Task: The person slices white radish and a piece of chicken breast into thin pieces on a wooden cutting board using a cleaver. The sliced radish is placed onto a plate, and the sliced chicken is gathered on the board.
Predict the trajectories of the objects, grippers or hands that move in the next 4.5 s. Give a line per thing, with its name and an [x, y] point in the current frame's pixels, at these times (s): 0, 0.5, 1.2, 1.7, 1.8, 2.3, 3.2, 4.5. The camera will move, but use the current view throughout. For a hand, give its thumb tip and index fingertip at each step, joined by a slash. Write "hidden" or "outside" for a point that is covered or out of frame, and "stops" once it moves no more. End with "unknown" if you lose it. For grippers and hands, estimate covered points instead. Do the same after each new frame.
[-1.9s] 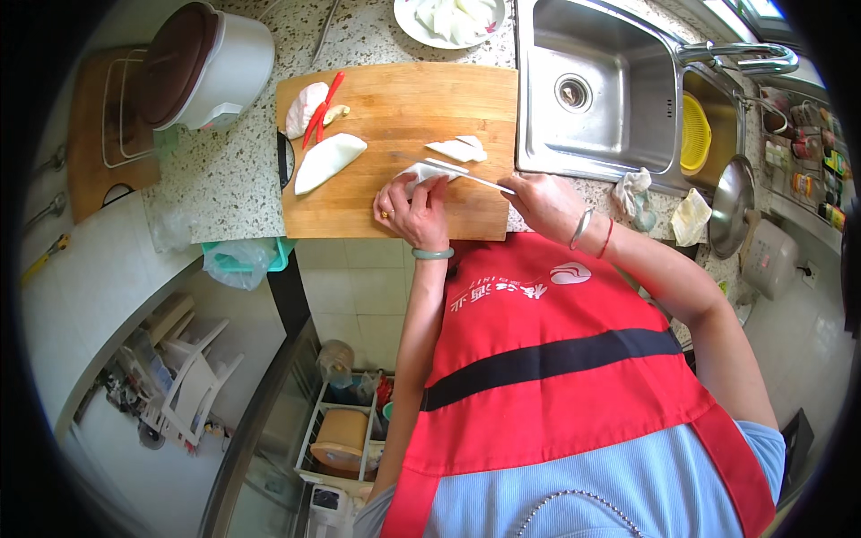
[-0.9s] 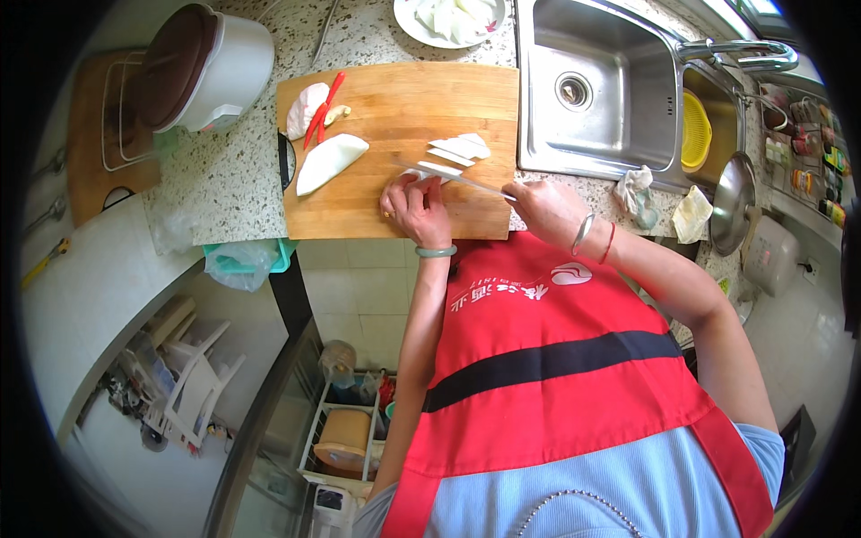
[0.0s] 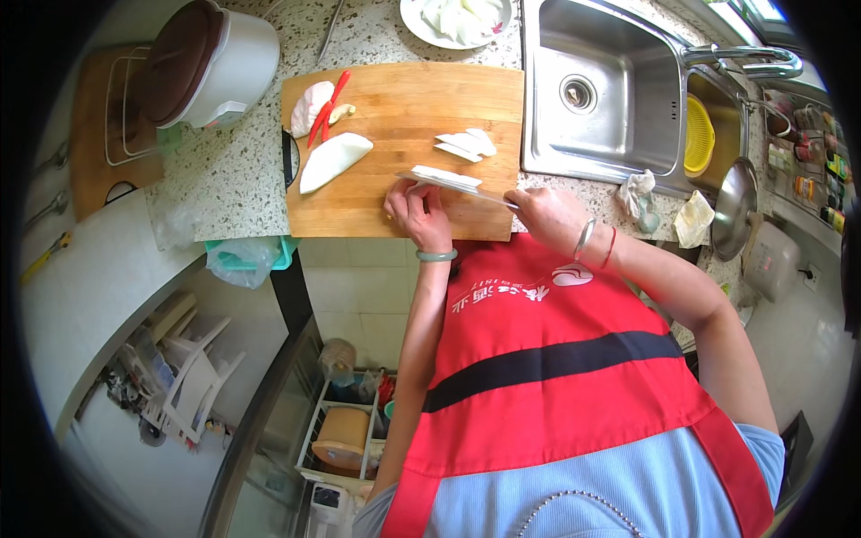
steel cleaver with black handle: [465, 191] [449, 185] [476, 192] [469, 194] [463, 191] [465, 179] [460, 181] [453, 187]

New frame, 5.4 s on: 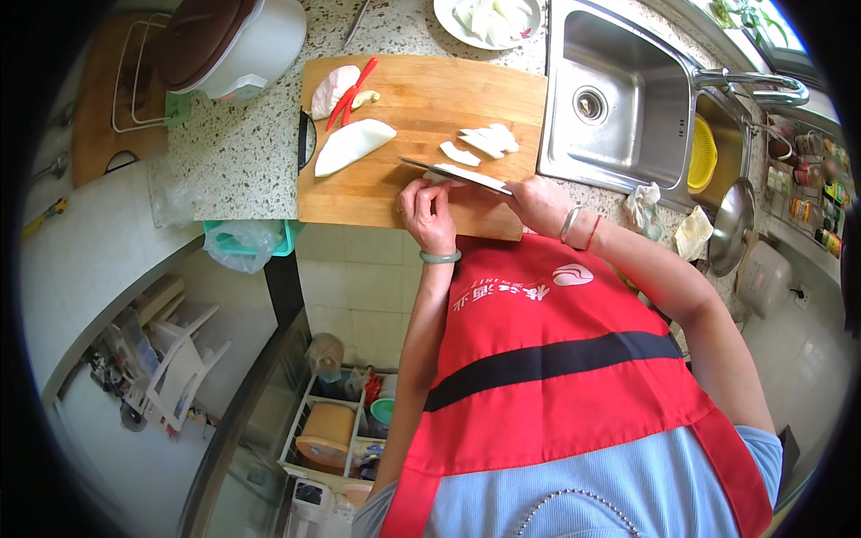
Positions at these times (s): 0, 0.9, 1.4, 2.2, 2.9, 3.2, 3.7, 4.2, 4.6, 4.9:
steel cleaver with black handle: [463, 179] [470, 181] [456, 176] [453, 181] [514, 151] [529, 168] [544, 144] [496, 166] [515, 88] [524, 46]
bunch of white radish slices: [486, 141] [486, 141] [486, 141] [486, 141] [483, 143] [482, 140] [471, 143] [461, 142] [478, 37] [479, 5]
left hand: [447, 185]/[439, 192] [446, 186]/[440, 189] [444, 186]/[438, 192] [444, 188]/[436, 193] [508, 170]/[498, 131] [486, 150]/[479, 118] [497, 150]/[457, 119] [482, 136]/[456, 116] [499, 40]/[477, 16] [491, 7]/outside
right hand: [506, 198]/[510, 196] [513, 208]/[527, 211] [497, 196]/[502, 194] [495, 202]/[504, 202] [546, 178]/[546, 164] [575, 193]/[574, 177] [559, 182]/[567, 202] [501, 204]/[513, 223] [508, 115]/[521, 146] [528, 80]/[531, 98]

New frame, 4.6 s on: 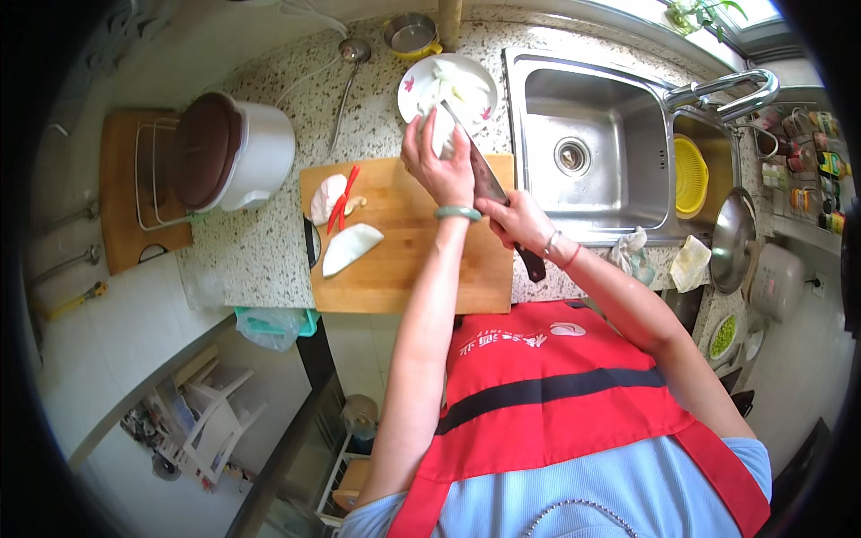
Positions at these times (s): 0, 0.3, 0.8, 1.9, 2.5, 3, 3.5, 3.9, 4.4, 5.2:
steel cleaver with black handle: [482, 175] [484, 129] [519, 141] [491, 234] [490, 254] [485, 250] [477, 241] [483, 257] [468, 247] [470, 255]
white radish wedge: [351, 247] [351, 247] [351, 247] [448, 246] [450, 246] [451, 247] [448, 245] [442, 248] stops
bunch of white radish slices: [441, 130] [441, 91] [448, 99] stops
left hand: [459, 132]/[434, 113] [451, 92]/[433, 78] [400, 160]/[394, 147] [459, 258]/[463, 245] [467, 247]/[457, 252] [467, 246]/[454, 255] [462, 248]/[453, 253] [460, 250]/[454, 252] stops
right hand: [479, 203]/[495, 228] [493, 164]/[499, 179] [531, 187]/[535, 204] [534, 271]/[531, 260] [536, 282]/[540, 279] [527, 277]/[535, 278] [522, 271]/[525, 265] [529, 287]/[534, 285] [514, 273]/[516, 267] [523, 284]/[522, 280]

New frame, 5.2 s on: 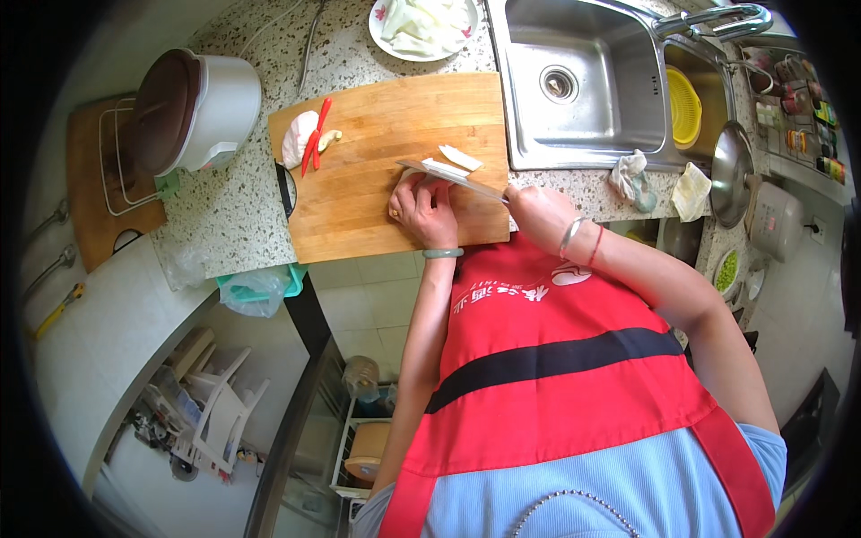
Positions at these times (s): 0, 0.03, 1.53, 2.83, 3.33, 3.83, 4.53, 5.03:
left hand: [443, 181]/[438, 184] [442, 181]/[438, 184] [436, 183]/[429, 186] [431, 186]/[426, 192] [430, 186]/[427, 191] [430, 190]/[428, 194] [424, 192]/[419, 193] [424, 191]/[414, 197]
right hand: [521, 209]/[519, 205] [517, 207]/[516, 203] [508, 210]/[517, 207] [496, 202]/[502, 200] [505, 216]/[515, 217] [489, 204]/[497, 202] [504, 212]/[511, 210] [502, 218]/[509, 216]

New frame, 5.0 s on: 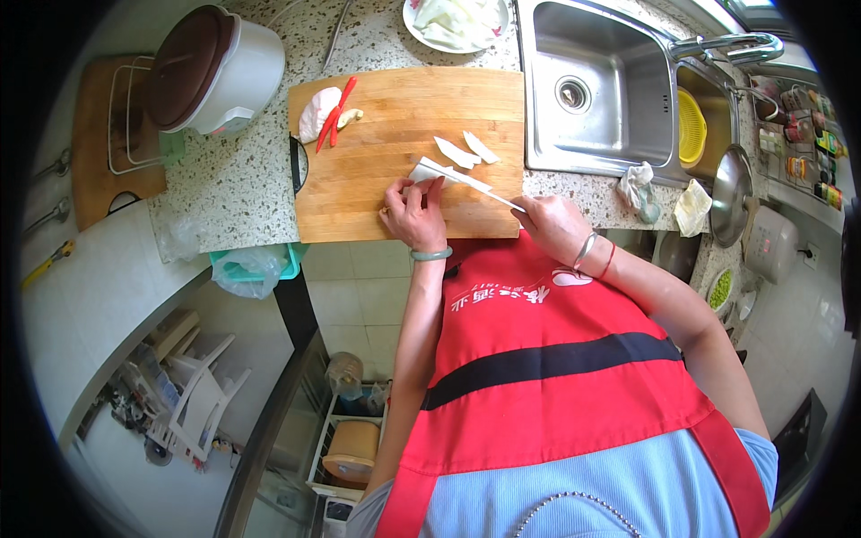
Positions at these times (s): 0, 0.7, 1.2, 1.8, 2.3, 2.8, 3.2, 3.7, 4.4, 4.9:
steel cleaver with black handle: [476, 186] [472, 193] [464, 177] [468, 189] [455, 181] [467, 191] [453, 182] [465, 193] [452, 181] [465, 195]
right hand: [515, 213]/[521, 213] [517, 228]/[522, 228] [506, 210]/[513, 210] [511, 228]/[520, 228] [499, 211]/[502, 208] [507, 224]/[517, 227] [490, 213]/[497, 215] [504, 222]/[513, 225] [492, 210]/[500, 210] [507, 220]/[516, 221]

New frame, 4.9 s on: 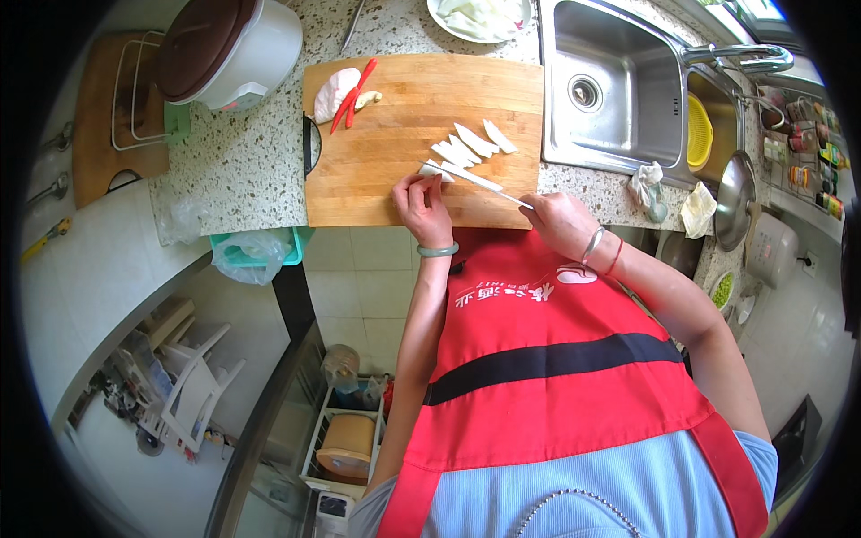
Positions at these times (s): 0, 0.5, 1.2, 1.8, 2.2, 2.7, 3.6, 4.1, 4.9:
steel cleaver with black handle: [480, 184] [486, 176] [480, 185] [483, 188] [484, 185] [487, 186] [461, 175] [484, 156] [531, 177]
white radish wedge: [435, 172] [431, 170] [430, 163] [429, 163] [429, 162] [428, 157] [433, 153] [478, 139] [478, 139]
left hand: [437, 177]/[430, 182] [438, 177]/[432, 181] [438, 178]/[431, 183] [436, 179]/[432, 181] [439, 176]/[433, 180] [439, 178]/[433, 183] [435, 178]/[427, 183] [414, 177]/[405, 174] [441, 148]/[423, 128]
right hand: [522, 211]/[530, 213] [524, 211]/[535, 216] [522, 219]/[532, 224] [526, 215]/[536, 219] [525, 219]/[537, 225] [521, 224]/[535, 233] [492, 209]/[504, 214] [543, 185]/[535, 162] [582, 200]/[579, 192]

